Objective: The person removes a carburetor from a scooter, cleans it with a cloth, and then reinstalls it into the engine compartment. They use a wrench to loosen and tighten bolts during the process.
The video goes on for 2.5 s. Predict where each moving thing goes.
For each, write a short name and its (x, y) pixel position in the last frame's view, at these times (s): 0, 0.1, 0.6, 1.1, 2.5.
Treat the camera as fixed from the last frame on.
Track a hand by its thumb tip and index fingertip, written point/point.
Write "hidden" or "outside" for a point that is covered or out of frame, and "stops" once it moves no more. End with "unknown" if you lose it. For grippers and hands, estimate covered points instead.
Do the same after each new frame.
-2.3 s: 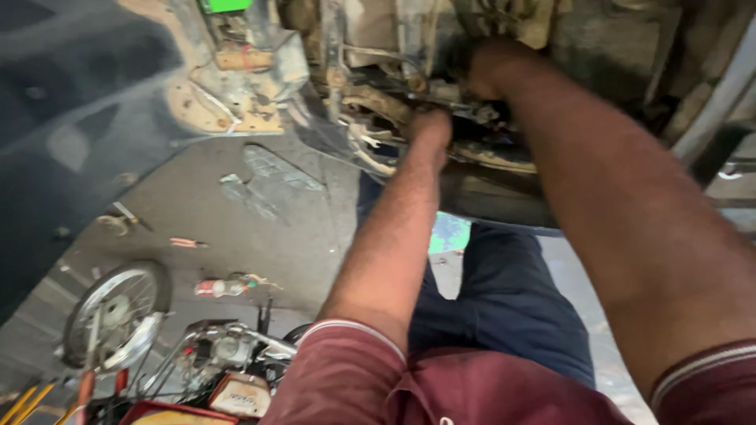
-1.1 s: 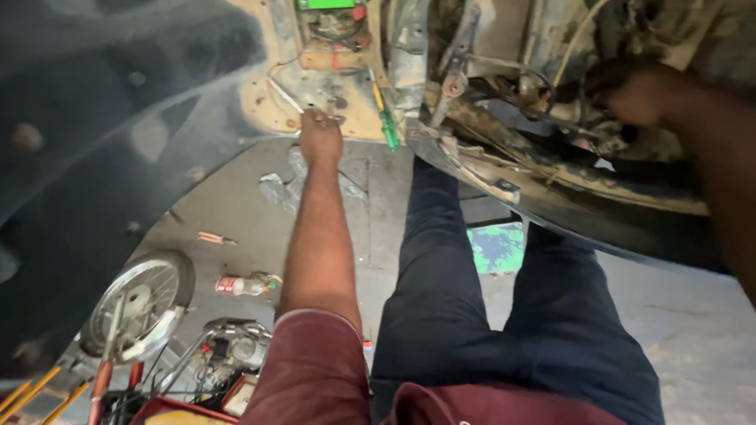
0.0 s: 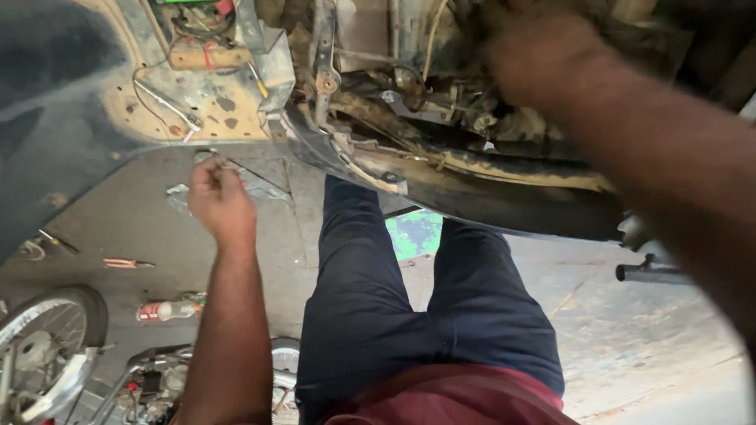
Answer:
small metal bolts: (214, 161) (206, 163) (318, 174) (348, 175) (353, 162)
left hand: (226, 170)/(225, 161) (214, 171)/(213, 161) (313, 174)/(308, 161) (348, 181)/(347, 164) (360, 171)/(358, 156)
right hand: (510, 75)/(510, 70) (539, 88)/(542, 78) (482, 59)/(502, 34) (441, 125)/(462, 72) (443, 159)/(420, 125)

